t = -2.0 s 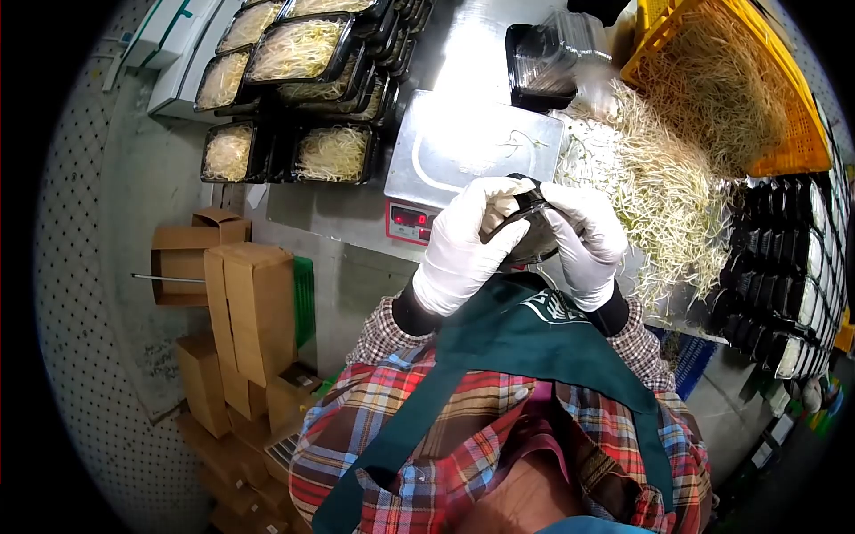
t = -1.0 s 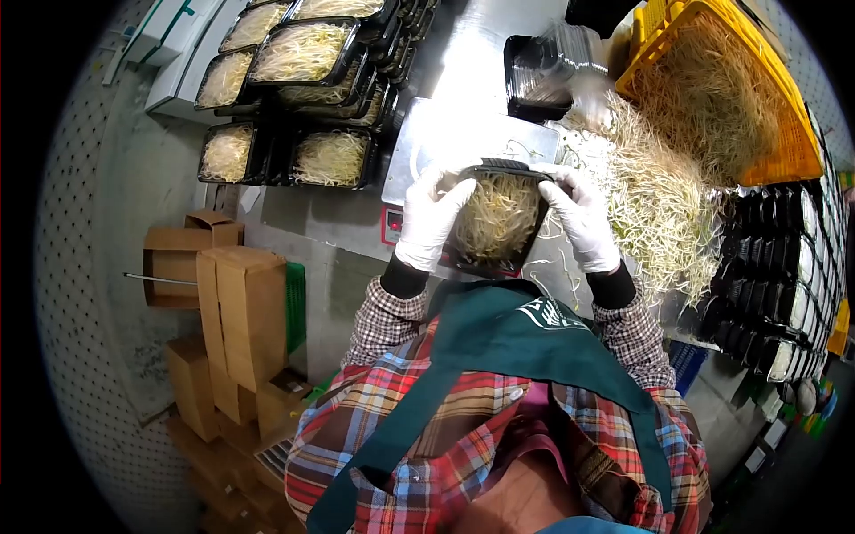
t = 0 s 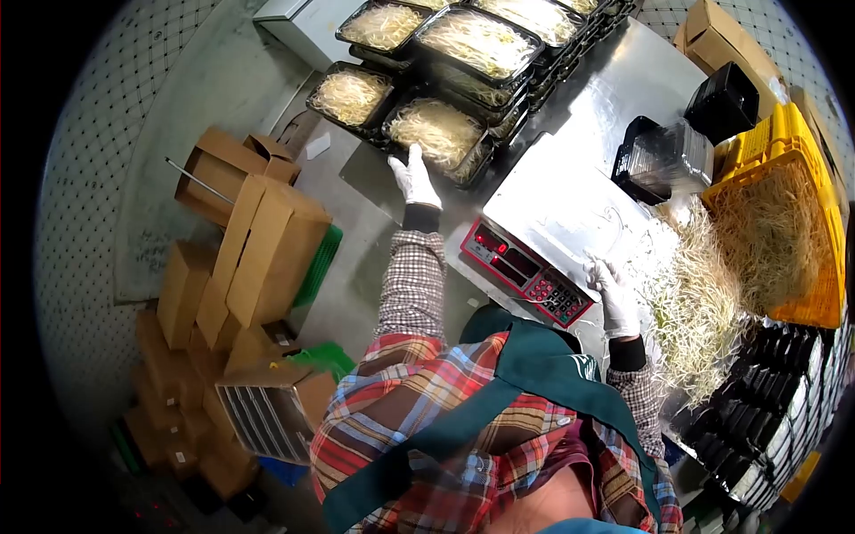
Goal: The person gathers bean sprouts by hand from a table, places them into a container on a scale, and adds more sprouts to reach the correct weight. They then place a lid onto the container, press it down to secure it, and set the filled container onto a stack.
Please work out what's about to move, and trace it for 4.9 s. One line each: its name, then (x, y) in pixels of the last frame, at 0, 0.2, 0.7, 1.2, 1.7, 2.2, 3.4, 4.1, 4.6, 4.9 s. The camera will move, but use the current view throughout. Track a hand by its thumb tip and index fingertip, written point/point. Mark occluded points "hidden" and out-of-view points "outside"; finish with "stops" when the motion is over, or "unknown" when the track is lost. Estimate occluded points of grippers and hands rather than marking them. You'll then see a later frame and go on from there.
large bunch of bean sprouts: hidden hidden hidden (722, 286) (718, 297) (696, 300) (666, 305) (663, 281) (667, 284) (671, 282)
left hand: (412, 147)/(392, 154) (417, 136)/(422, 130) (604, 210)/(582, 177) (699, 292)/(724, 255) (701, 290)/(701, 280) (717, 285)/(714, 260) (641, 320)/(650, 283) (698, 249)/(693, 254) (735, 116)/(755, 96) (730, 128)/(728, 115)
right hand: (598, 264)/(588, 255) (609, 282)/(602, 271) (685, 361)/(724, 356) (714, 309)/(745, 273) (737, 313)/(737, 300) (695, 310)/(711, 284) (685, 313)/(694, 291) (663, 309)/(687, 271) (673, 306)/(687, 279) (678, 310)/(690, 277)

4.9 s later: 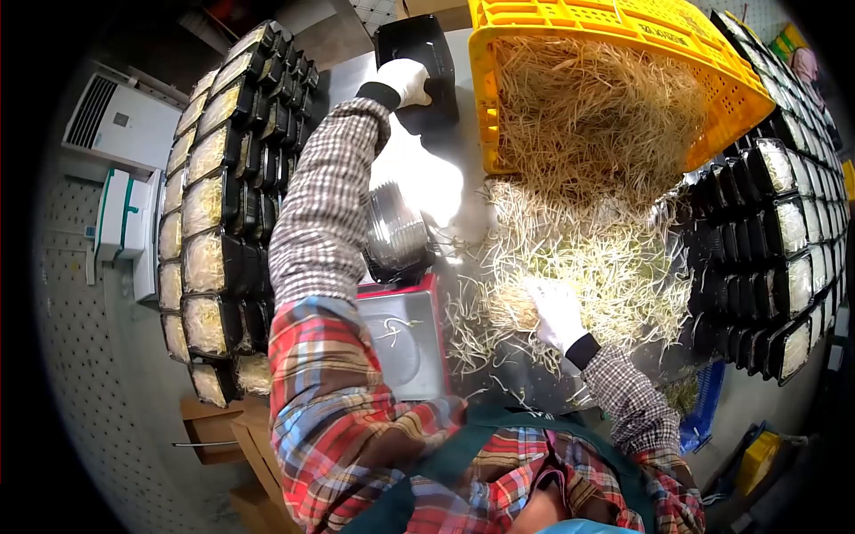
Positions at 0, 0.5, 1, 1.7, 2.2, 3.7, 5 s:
black plastic container: (414, 59) (426, 113) (375, 89) (485, 341) (383, 360) (383, 368) (381, 361)
large bunch of bean sprouts: (513, 306) (518, 300) (606, 279) (484, 350) (377, 364) stops
left hand: (427, 101)/(417, 89) (440, 85)/(429, 61) (346, 27)/(350, 13) (460, 359)/(442, 321) (377, 377)/(337, 342) (363, 368)/(359, 351) (390, 378)/(365, 353)
right hand: (547, 318)/(529, 283) (547, 309)/(530, 275) (607, 306)/(600, 306) (491, 349)/(470, 333) (372, 381)/(339, 360) (399, 392)/(393, 380) (607, 352)/(623, 306)

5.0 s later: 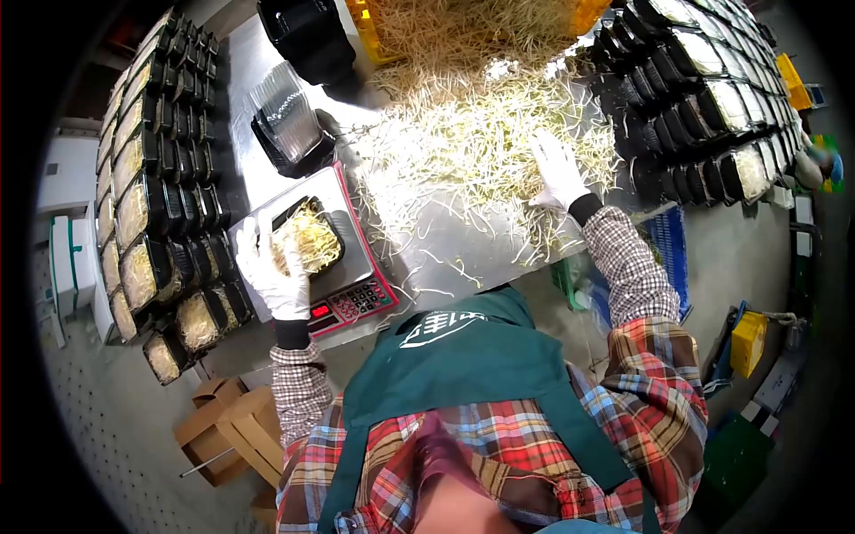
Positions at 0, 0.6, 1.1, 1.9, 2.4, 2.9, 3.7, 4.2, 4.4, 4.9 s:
small handful of bean sprouts: hidden (512, 128) (486, 104) (440, 148) (434, 150) (420, 159) (431, 208) (277, 258) (282, 257) (269, 266)
left hand: (293, 239)/(264, 216) (444, 214)/(430, 184) (439, 216)/(426, 193) (413, 119)/(417, 110) (409, 137)/(422, 124) (399, 150)/(414, 134) (451, 229)/(447, 221) (256, 251)/(241, 231) (280, 255)/(273, 237) (243, 256)/(232, 241)
right hand: (536, 198)/(533, 140) (523, 140)/(510, 113) (505, 106)/(492, 96) (455, 150)/(439, 143) (426, 159)/(433, 102) (483, 154)/(473, 145) (453, 148)/(443, 141) (289, 254)/(253, 236) (286, 256)/(247, 238) (283, 274)/(250, 241)

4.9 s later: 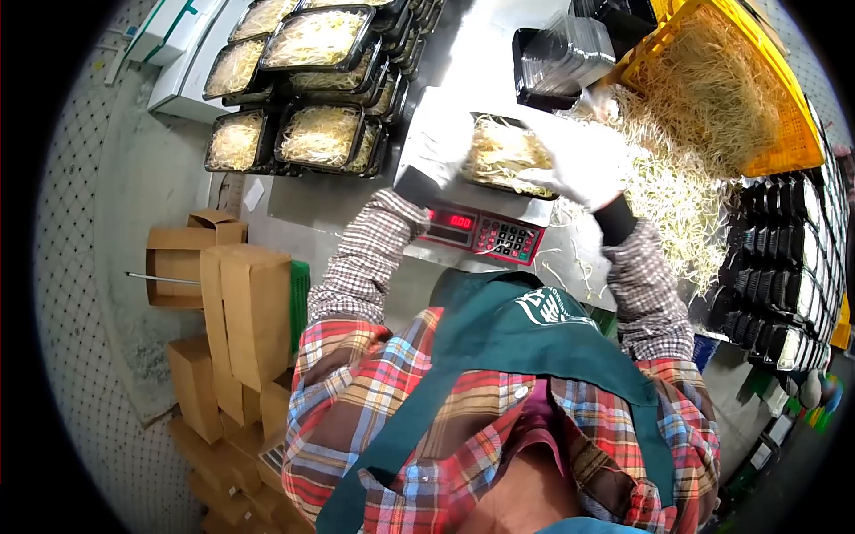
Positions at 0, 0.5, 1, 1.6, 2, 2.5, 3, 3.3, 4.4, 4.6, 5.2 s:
left hand: (472, 119)/(472, 98) (527, 159)/(534, 138) (486, 150)/(492, 107) (508, 151)/(514, 129) (449, 108)/(447, 82) (527, 169)/(538, 133) (533, 155)/(540, 142) (529, 151)/(537, 133) (466, 111)/(466, 102) (448, 97)/(443, 84) (584, 62)/(569, 8)
right hand: (522, 168)/(526, 117) (563, 162)/(569, 162) (593, 138)/(594, 129) (533, 158)/(526, 132) (590, 158)/(589, 138) (574, 177)/(573, 168) (555, 165)/(557, 143) (646, 144)/(650, 139) (605, 46)/(603, 47) (603, 47)/(599, 47) (600, 51)/(594, 50)

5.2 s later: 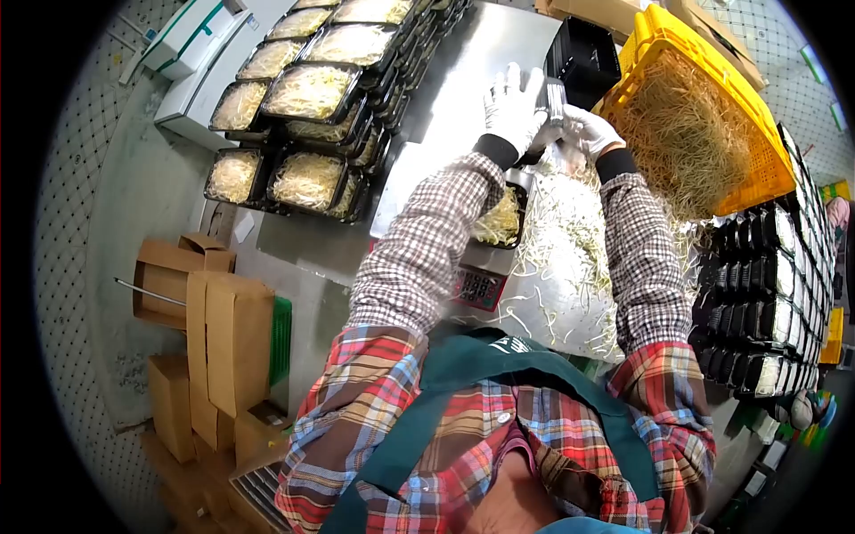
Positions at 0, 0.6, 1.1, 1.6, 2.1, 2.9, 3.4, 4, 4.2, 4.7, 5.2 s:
black plastic container: (494, 215) (494, 215) (494, 215) (478, 211) (481, 210) (484, 218) (481, 219) (474, 221) (473, 222) (467, 219) (489, 239)
clear plastic lid: (546, 107) (490, 95) (478, 201) (479, 208) (481, 209) (484, 217) (481, 219) (474, 219) (473, 221) (467, 218) (491, 254)
large bunch of bean sprouts: (496, 216) (496, 216) (496, 216) (478, 211) (488, 212) (490, 220) (482, 219) (474, 221) (473, 222) (466, 219) hidden
left hand: (541, 120)/(529, 70) (467, 81)/(468, 75) (421, 194)/(427, 157) (440, 206)/(440, 168) (472, 200)/(467, 169) (478, 212)/(469, 179) (454, 194)/(448, 177) (442, 198)/(436, 185) (429, 234)/(427, 230) (422, 223)/(419, 212) (475, 251)/(484, 235)
right hand: (563, 107)/(559, 106) (604, 88)/(600, 82) (546, 202)/(548, 168) (529, 205)/(528, 196) (521, 187)/(522, 182) (511, 190)/(507, 181) (511, 235)/(515, 239) (512, 249)/(512, 244) (508, 254)/(509, 250) (494, 258)/(499, 256) (489, 264)/(490, 230)

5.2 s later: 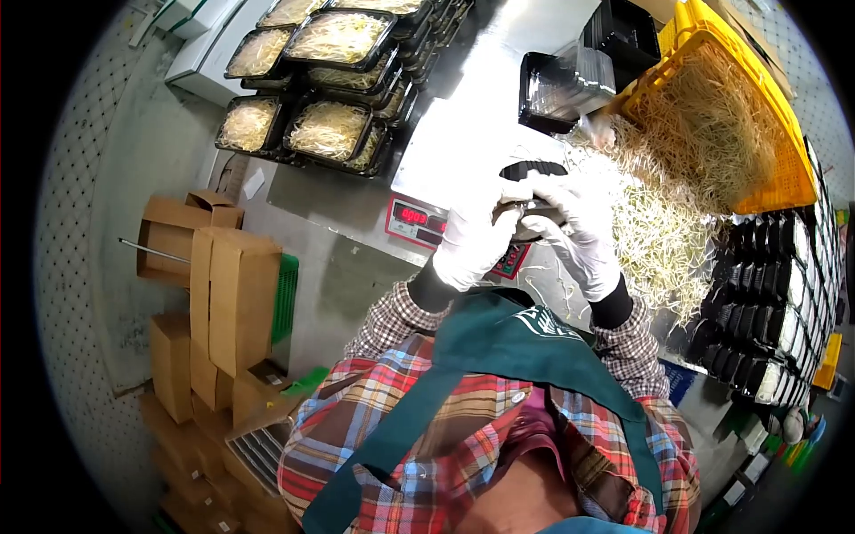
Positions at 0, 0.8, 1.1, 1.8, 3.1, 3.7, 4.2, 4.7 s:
black plastic container: (529, 200) (526, 218) (531, 206) (508, 214) (317, 114) stops
clear plastic lid: (529, 216) (526, 230) (531, 216) (508, 223) (315, 112) stops
large bunch of bean sprouts: hidden hidden (531, 215) (508, 221) (316, 114) stops
left hand: (514, 211)/(525, 195) (532, 215)/(534, 193) (470, 210)/(463, 183) (456, 207)/(454, 192) (293, 122)/(278, 128) (296, 163)/(269, 169) (638, 201)/(646, 160) (692, 79)/(705, 64)
right hand: (529, 226)/(534, 190) (537, 212)/(540, 202) (598, 199)/(600, 186) (560, 210)/(560, 184) (507, 210)/(513, 191) (548, 241)/(555, 213) (681, 222)/(703, 201) (724, 132)/(751, 104)

